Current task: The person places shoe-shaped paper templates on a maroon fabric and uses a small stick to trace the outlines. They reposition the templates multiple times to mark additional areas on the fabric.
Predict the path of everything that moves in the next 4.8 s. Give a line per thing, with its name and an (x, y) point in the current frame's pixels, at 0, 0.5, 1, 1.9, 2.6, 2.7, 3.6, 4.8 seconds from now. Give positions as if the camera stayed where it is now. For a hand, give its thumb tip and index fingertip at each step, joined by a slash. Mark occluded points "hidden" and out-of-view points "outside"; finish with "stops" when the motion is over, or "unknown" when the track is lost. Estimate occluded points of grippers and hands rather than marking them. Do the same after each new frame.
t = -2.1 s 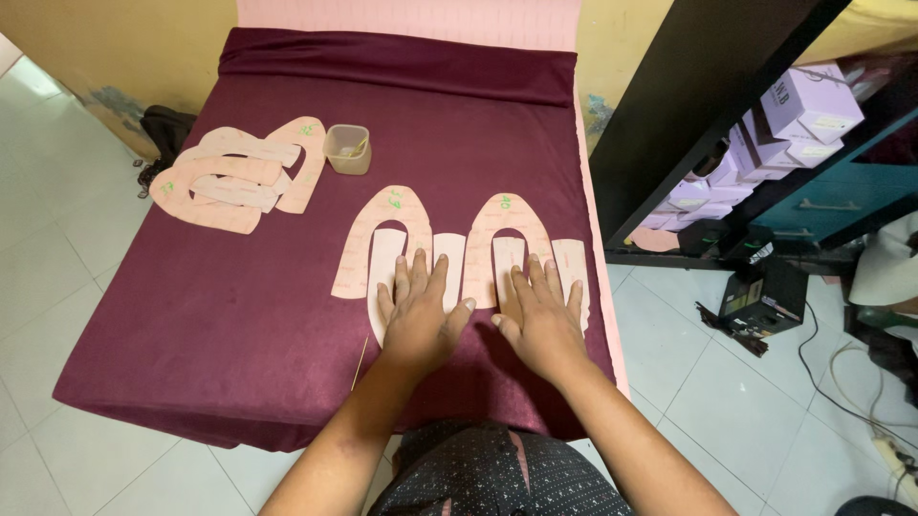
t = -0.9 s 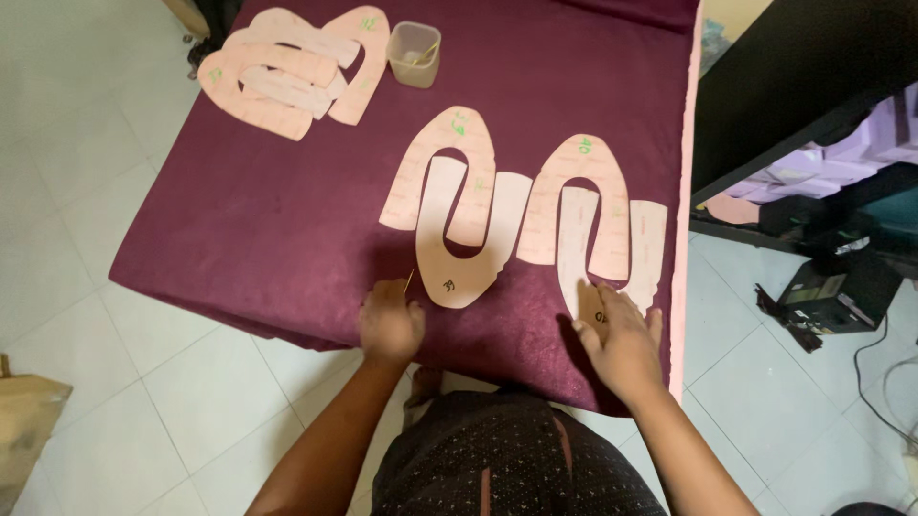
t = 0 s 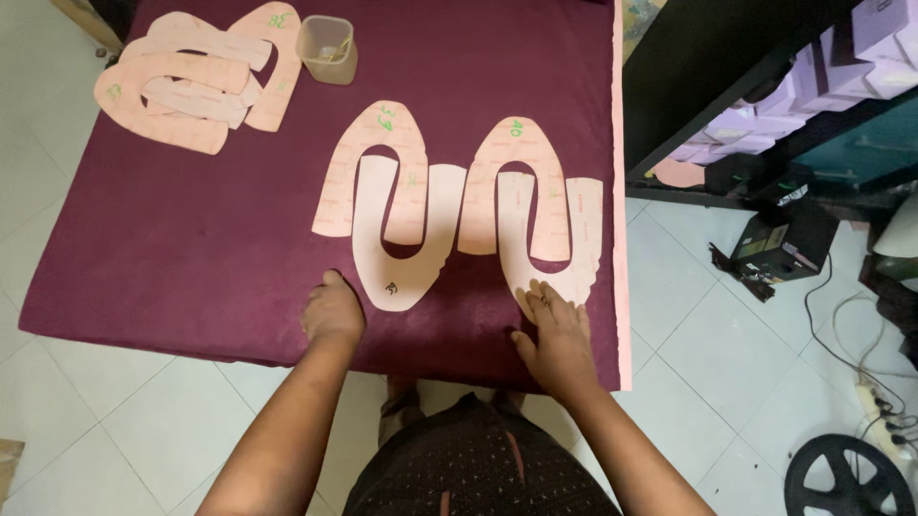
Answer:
thin wooden stick: (338, 287) (362, 290) (564, 353) (656, 288) (631, 265) (629, 265) (587, 269) (545, 296)
left hand: (343, 295)/(331, 286) (366, 318)/(339, 305) (565, 361)/(565, 355) (563, 304)/(559, 271) (559, 300)/(559, 276) (563, 305)/(564, 292) (606, 325)/(568, 289) (598, 339)/(589, 340)
right hand: (517, 336)/(530, 289) (576, 344)/(583, 297) (595, 370)/(582, 340) (660, 294)/(658, 289) (617, 292)/(632, 276) (614, 290)/(631, 273) (606, 285)/(596, 275) (557, 294)/(558, 290)

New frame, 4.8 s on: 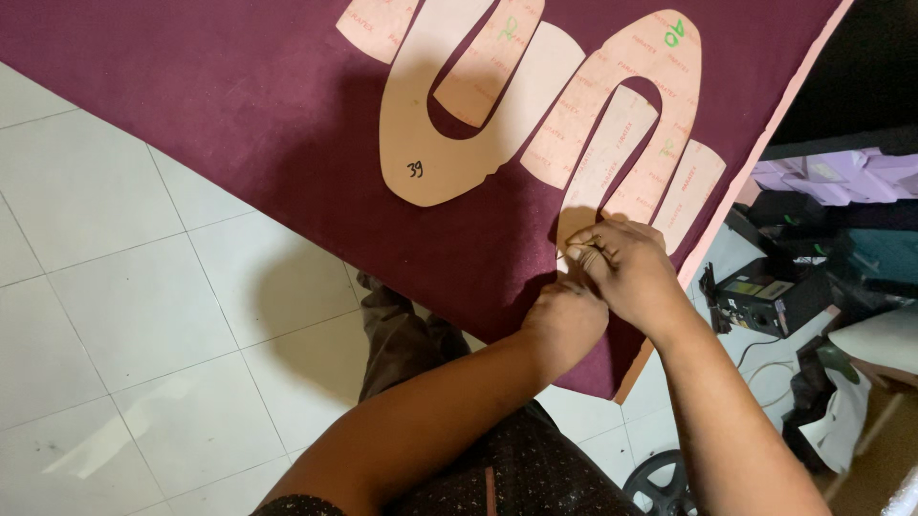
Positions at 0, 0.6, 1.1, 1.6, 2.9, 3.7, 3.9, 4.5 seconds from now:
thin wooden stick: (572, 251) (579, 206) (594, 157) (604, 126) (655, 86) (661, 114) (668, 103) (633, 175)
left hand: (574, 310)/(563, 306) (575, 299)/(573, 277) (590, 260)/(582, 247) (600, 192)/(585, 159) (594, 180)/(591, 122) (573, 237)/(612, 130) stops
right hand: (575, 249)/(577, 243) (577, 214)/(579, 209) (600, 155)/(601, 149) (610, 123)/(610, 121) (668, 85)/(666, 79) (674, 112)/(674, 106) (676, 109)/(672, 106) (638, 185)/(627, 179)

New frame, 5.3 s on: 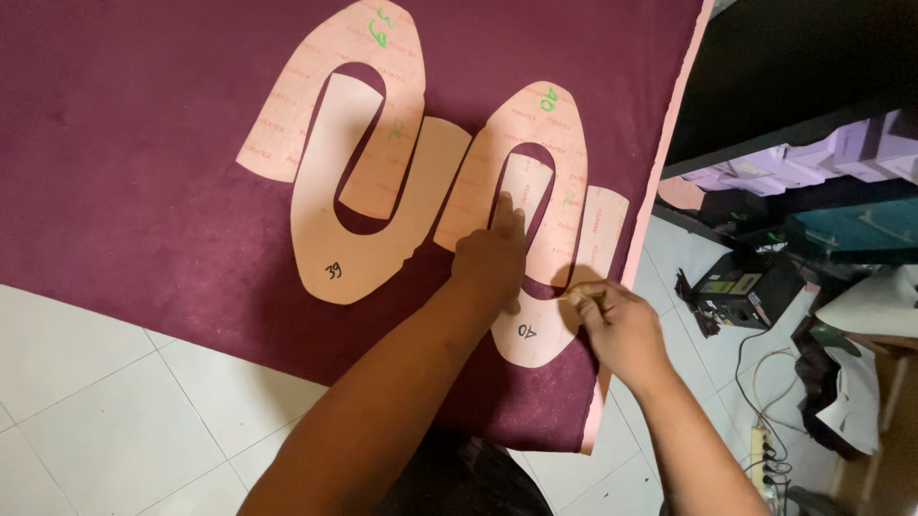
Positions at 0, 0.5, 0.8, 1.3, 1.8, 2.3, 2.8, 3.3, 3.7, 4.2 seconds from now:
thin wooden stick: (571, 294) (581, 286) (585, 270) (596, 218) (606, 181) (630, 193) (638, 201) (633, 223) (619, 275) (606, 300)
left hand: (509, 311)/(516, 209) (525, 264)/(531, 214) (529, 273)/(549, 239) (524, 311)/(572, 231) (533, 303)/(578, 232) (521, 312)/(579, 230) (531, 306)/(582, 231) (526, 289)/(577, 232) stops
right hand: (578, 301)/(577, 297) (590, 283)/(590, 281) (596, 267)/(598, 266) (610, 209)/(607, 208) (612, 179)/(607, 180) (643, 189)/(638, 189) (649, 197)/(647, 199) (639, 225)/(634, 220) (623, 276)/(622, 270) (610, 301)/(605, 299)

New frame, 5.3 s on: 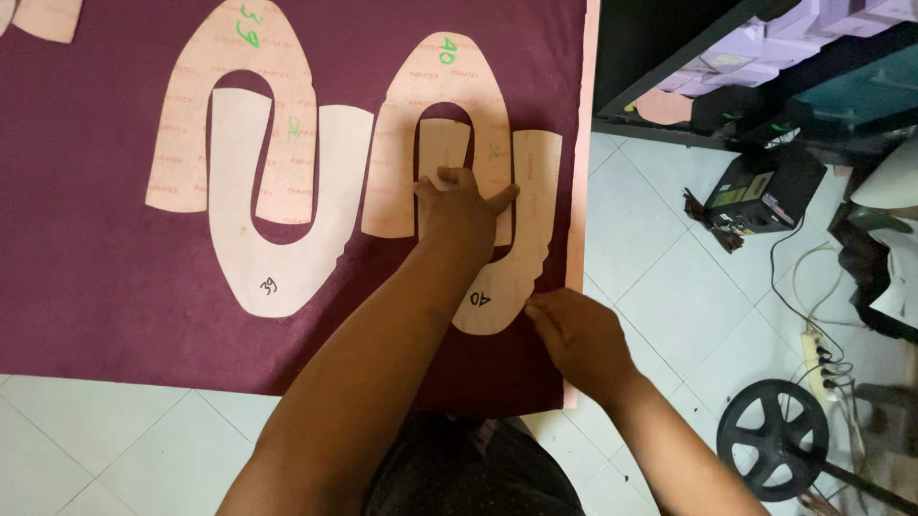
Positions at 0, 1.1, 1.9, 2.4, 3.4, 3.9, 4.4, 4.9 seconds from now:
thin wooden stick: (534, 304) (497, 333) (452, 316) (441, 289) (417, 233) (472, 244) (523, 254) (483, 285)
left hand: (480, 244)/(513, 184) (456, 287)/(478, 183) (454, 273)/(451, 193) (452, 272)/(448, 198) (511, 328)/(499, 311) (502, 310)/(479, 280) (458, 314)/(458, 265) (330, 276)/(334, 229)
right hand: (533, 309)/(532, 302) (499, 341)/(497, 333) (452, 322)/(450, 315) (500, 343)/(500, 334) (420, 238)/(417, 234) (409, 189)/(412, 189) (517, 272)/(507, 253) (466, 290)/(477, 270)

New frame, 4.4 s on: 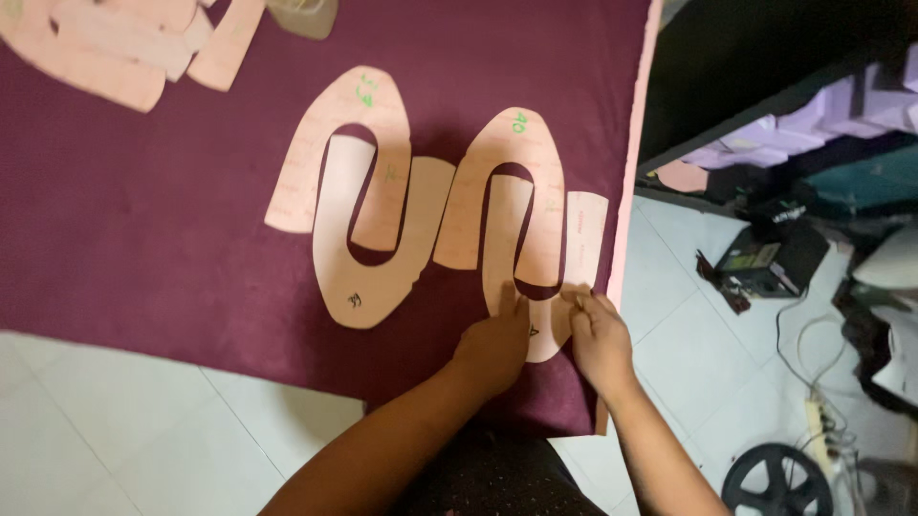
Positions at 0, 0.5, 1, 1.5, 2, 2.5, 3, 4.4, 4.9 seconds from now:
thin wooden stick: (581, 295) (543, 319) (571, 271) (557, 274) (556, 274) (565, 274) (550, 267) (581, 285) (581, 284)
left hand: (517, 342)/(519, 299) (416, 298)/(425, 258) (422, 302)/(429, 252) (423, 301)/(430, 250) (422, 298)/(432, 254) (435, 267)/(437, 229) (440, 263)/(442, 232) (429, 255)/(440, 233) (428, 251)/(441, 232)
right hand: (575, 310)/(566, 293) (528, 322)/(537, 306) (550, 272)/(568, 260) (529, 275)/(556, 260) (523, 279)/(552, 262) (538, 273)/(560, 265) (529, 272)/(558, 264) (573, 295)/(560, 277) (566, 287)/(558, 277)

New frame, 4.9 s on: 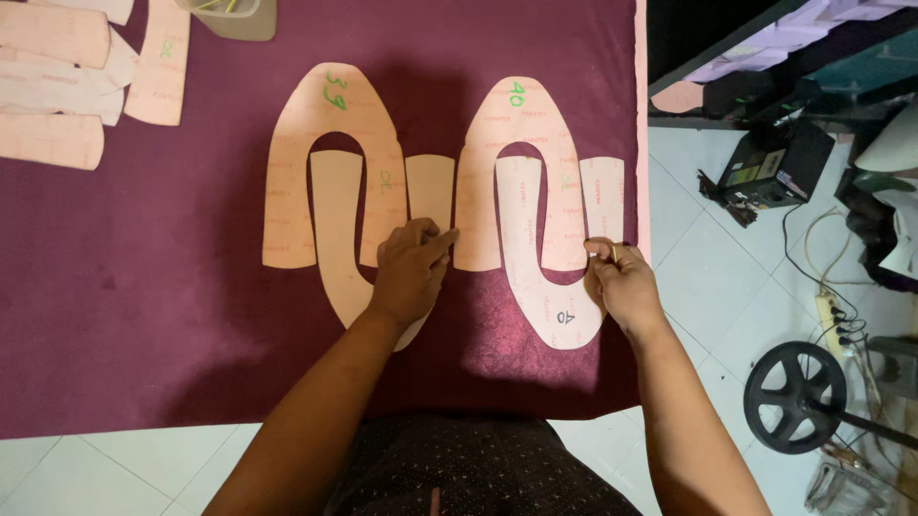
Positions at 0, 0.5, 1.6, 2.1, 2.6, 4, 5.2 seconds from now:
thin wooden stick: (612, 254) (615, 251) (608, 248) (628, 244) (616, 254) (619, 186) (597, 179)
white U-shaped shoe template with black 40: (562, 298) (562, 298) (562, 298) (562, 298) (565, 296) (529, 120) (517, 127)
pink U-shaped shoe template with green 40: (519, 125) (519, 125) (518, 125) (536, 74) (279, 118) (267, 137) (267, 137)
left hand: (447, 256)/(457, 233) (446, 249)/(456, 234) (456, 268)/(455, 235) (457, 247)/(432, 205) (263, 247)/(266, 231) (467, 286)/(443, 220) (462, 274)/(456, 228)
right hand: (598, 261)/(586, 250) (596, 257)/(587, 248) (574, 245)/(580, 254) (605, 235)/(615, 239) (589, 261)/(631, 248) (581, 176)/(591, 167) (575, 183)/(590, 170)

